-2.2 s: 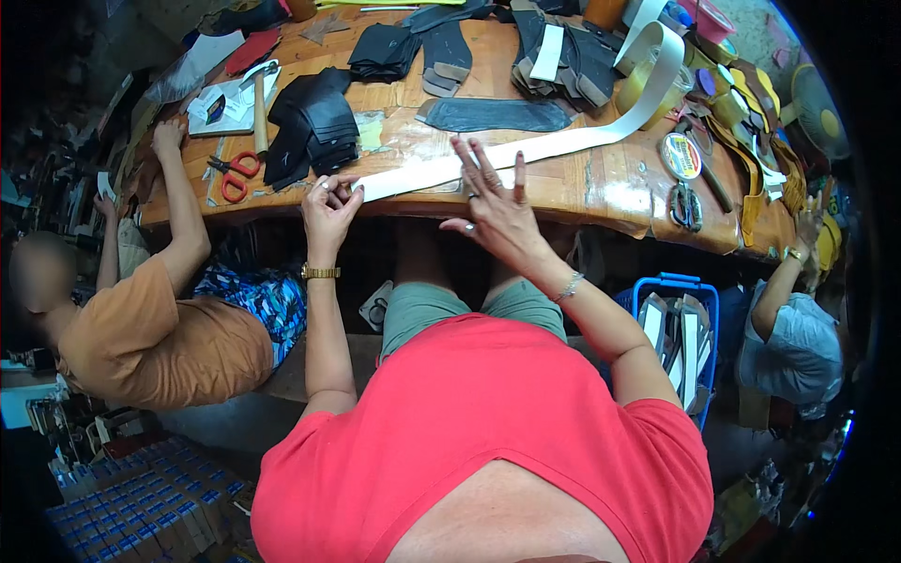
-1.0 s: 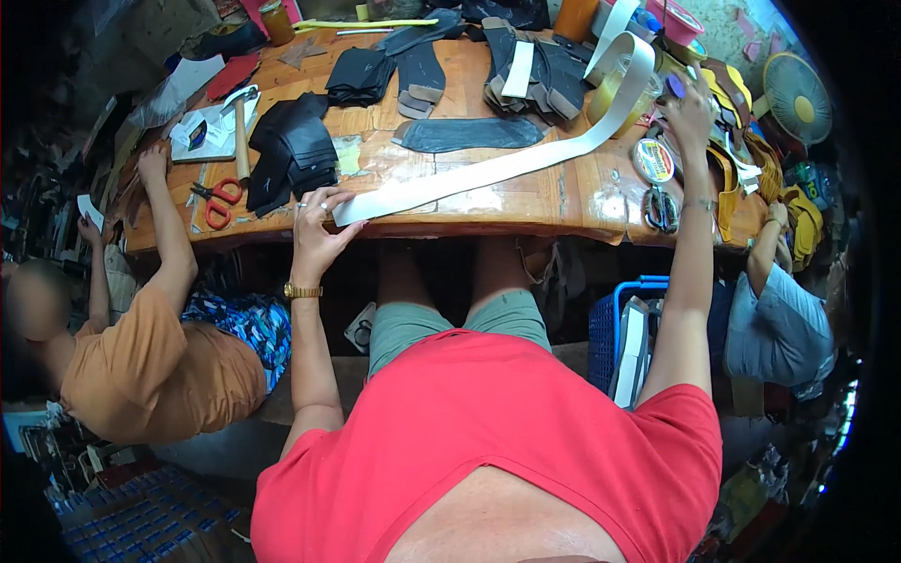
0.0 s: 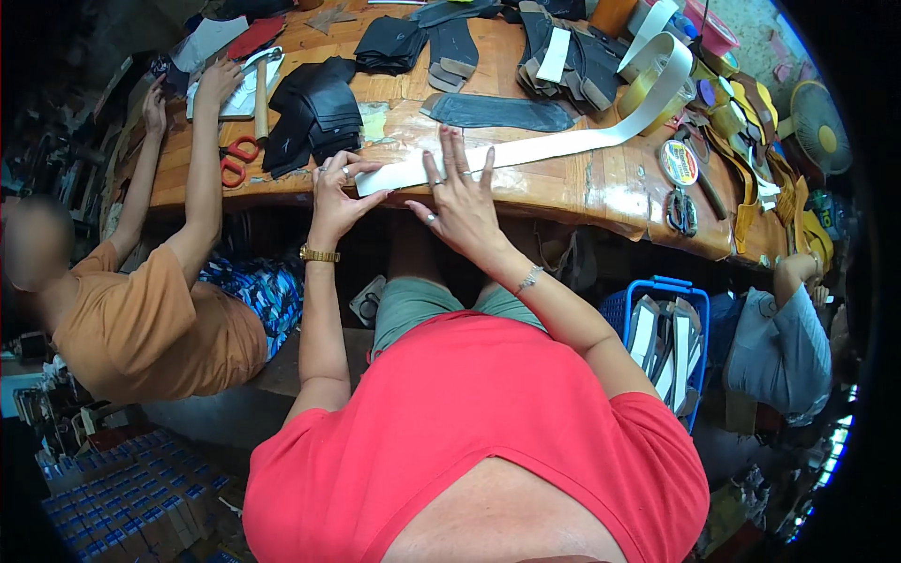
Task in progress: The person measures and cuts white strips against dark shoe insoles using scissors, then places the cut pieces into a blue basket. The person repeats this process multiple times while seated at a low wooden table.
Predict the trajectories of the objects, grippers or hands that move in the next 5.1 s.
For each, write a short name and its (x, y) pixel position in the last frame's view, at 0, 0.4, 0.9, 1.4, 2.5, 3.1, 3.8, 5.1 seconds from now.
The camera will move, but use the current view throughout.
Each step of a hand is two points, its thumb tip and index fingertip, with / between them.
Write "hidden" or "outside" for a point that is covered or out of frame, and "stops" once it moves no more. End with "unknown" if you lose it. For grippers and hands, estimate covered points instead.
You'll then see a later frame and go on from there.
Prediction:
long white strip: (598, 138) (595, 138) (596, 138) (574, 142) (572, 144) (594, 154) stops
round printed jar lid: (679, 162) (679, 162) (679, 162) (679, 162) (670, 66) (666, 69) (674, 75) (674, 75)
left hand: (386, 195)/(378, 167) (386, 195)/(377, 169) (383, 196)/(376, 169) (376, 208)/(366, 181) (386, 270)/(382, 237) (410, 267)/(405, 231) (486, 251)/(495, 209) (615, 106)/(625, 67)
right hand: (411, 205)/(429, 153) (490, 184)/(491, 161) (471, 191)/(485, 165) (525, 171)/(539, 130) (654, 76)/(660, 47) (650, 67)/(658, 46) (642, 154)/(683, 132) (624, 262)/(671, 194)

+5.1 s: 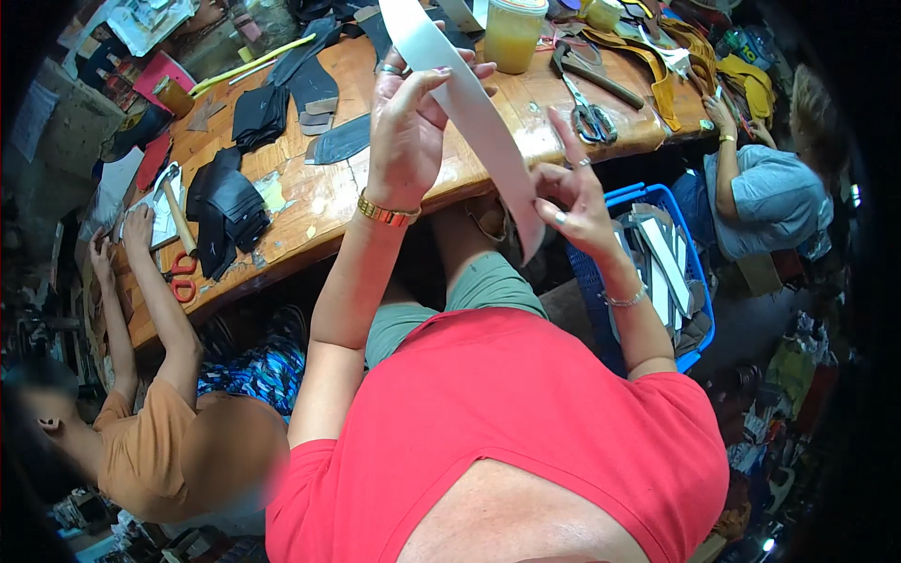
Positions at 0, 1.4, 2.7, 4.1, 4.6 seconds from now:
long white strip: (476, 120) (546, 152) (563, 202) (498, 255) (491, 240)
left hand: (434, 71)/(432, 27) outside (569, 161)/(568, 139) (236, 139)/(230, 120) (307, 121)/(311, 101)
right hand: (540, 205)/(555, 115) (620, 373)/(619, 354) (601, 318)/(602, 281) (669, 368)/(652, 308) (625, 356)/(624, 321)

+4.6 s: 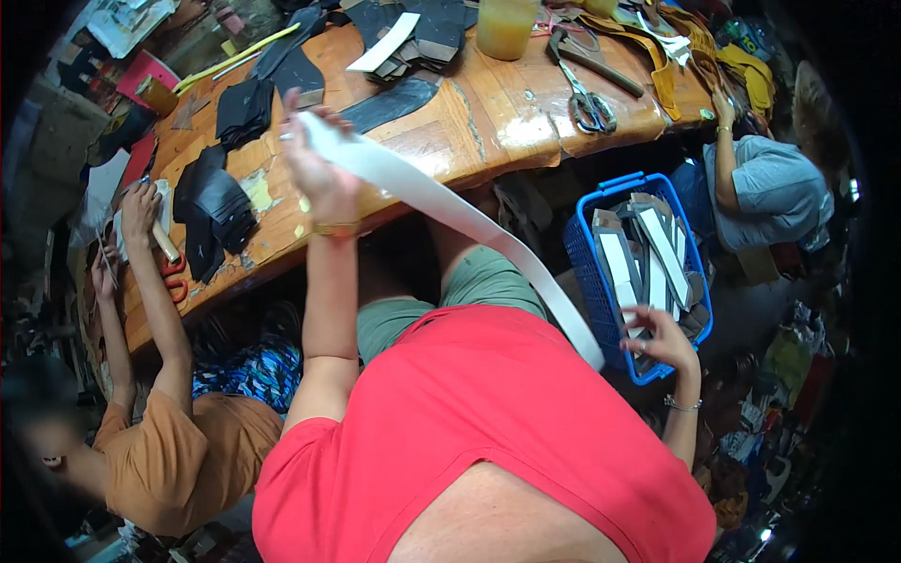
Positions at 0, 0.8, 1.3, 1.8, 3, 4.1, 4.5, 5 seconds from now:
long white strip: (486, 232) (550, 239) (586, 193) (607, 185) (537, 145) (544, 145) (546, 149) (483, 212)
dark shoe insole: (380, 108) (362, 117) (384, 151) (382, 174) (374, 176) (378, 174) (379, 176) (382, 165)
left hand: (291, 115)/(295, 95) (353, 121)/(333, 101) (355, 192)/(351, 172) (339, 218)/(335, 190) (342, 210)/(302, 165) (338, 209)/(301, 165) (335, 209)/(302, 166) (355, 202)/(349, 182)
right hand: (623, 351)/(622, 315) (499, 155)/(486, 143) (559, 109)/(555, 93) (593, 18)/outside (392, 158)/(355, 119) (382, 165)/(347, 129) (381, 162)/(347, 129) (387, 165)/(354, 107)

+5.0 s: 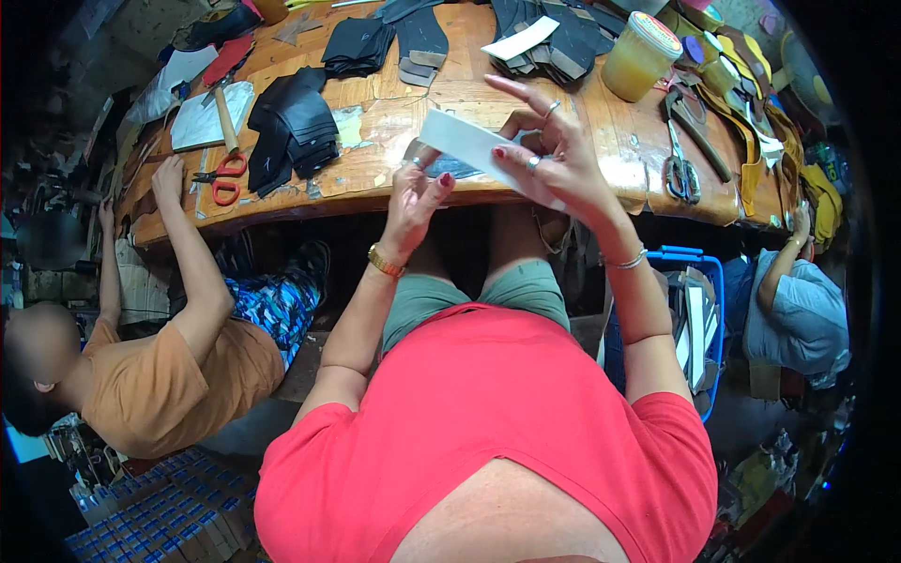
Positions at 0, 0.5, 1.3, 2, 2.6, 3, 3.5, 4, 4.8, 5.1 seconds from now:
long white strip: (570, 232) (480, 268) (495, 291) (505, 297) (500, 293) (458, 281) (480, 286) (471, 264) (453, 238) (422, 243)
dark-handled scissors: (677, 162) (678, 161) (585, 233) (579, 255) (641, 199) (656, 154) (663, 168) stops
left hand: (452, 174)/(452, 153) (370, 119)/(390, 102) (525, 180)/(525, 172) (539, 199)/(535, 192) (507, 197)/(506, 188) (370, 135)/(366, 116) (528, 176)/(527, 154) (486, 171)/(476, 181) (447, 148)/(450, 154) (436, 155)/(422, 162)
right hand: (502, 152)/(491, 85) (676, 160)/(685, 151) (585, 277)/(589, 229) (571, 289)/(575, 237) (637, 230)/(653, 196) (629, 144)/(639, 114) (567, 153)/(577, 103) (585, 138)/(596, 91) (654, 95)/(673, 35) (567, 132)/(578, 89)

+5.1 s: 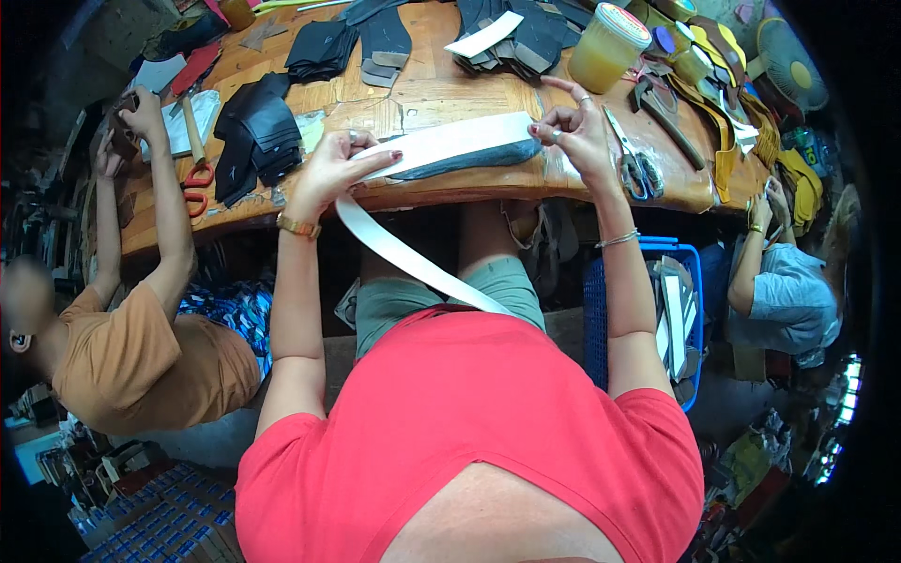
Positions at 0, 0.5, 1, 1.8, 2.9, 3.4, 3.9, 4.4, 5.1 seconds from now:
dark-handled scissors: (632, 159) (632, 159) (632, 159) (632, 159) (632, 159) (632, 159) (632, 159) (633, 155) (604, 180)
left hand: (398, 156)/(385, 163) (408, 159)/(395, 158) (407, 157)/(394, 154) (412, 158)/(396, 158) (402, 160)/(391, 161) (392, 154)/(384, 152) (390, 159)/(384, 154) (408, 153)/(404, 133) (405, 156)/(402, 125)
right hand: (532, 127)/(542, 83) (528, 140)/(531, 99) (525, 142)/(528, 101) (528, 144)/(526, 102) (524, 138)/(518, 107) (521, 142)/(514, 109) (566, 136)/(572, 113) (642, 173)/(652, 156) (580, 230)/(592, 172)

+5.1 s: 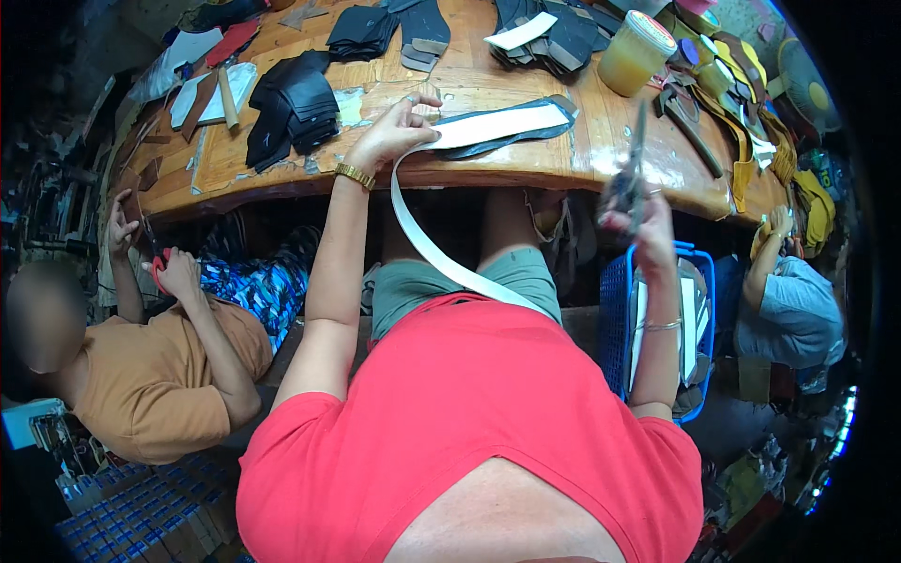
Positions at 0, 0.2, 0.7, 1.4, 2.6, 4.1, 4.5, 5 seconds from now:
long white strip: (420, 241) (423, 240) (420, 241) (424, 241) (497, 270) stops
short white strip piece: hidden hidden hidden hidden (507, 127) (690, 166) (538, 150) (510, 123)
dark-handled scissors: (632, 172) (515, 219) (461, 191) (457, 184) (635, 147) (661, 145) (661, 145) (634, 148)
left hand: (440, 137)/(439, 109) (442, 134)/(441, 106) (444, 135)/(442, 105) (446, 138)/(441, 106) (294, 239)/(289, 230) (421, 141)/(424, 119) (546, 171)/(541, 106) (517, 153)/(508, 89)
right hand: (605, 220)/(619, 168) (511, 242)/(501, 232) (467, 181)/(444, 197) (448, 185)/(448, 199) (639, 156)/(646, 131) (725, 150)/(743, 132) (588, 99)/(602, 67) (637, 171)/(649, 165)

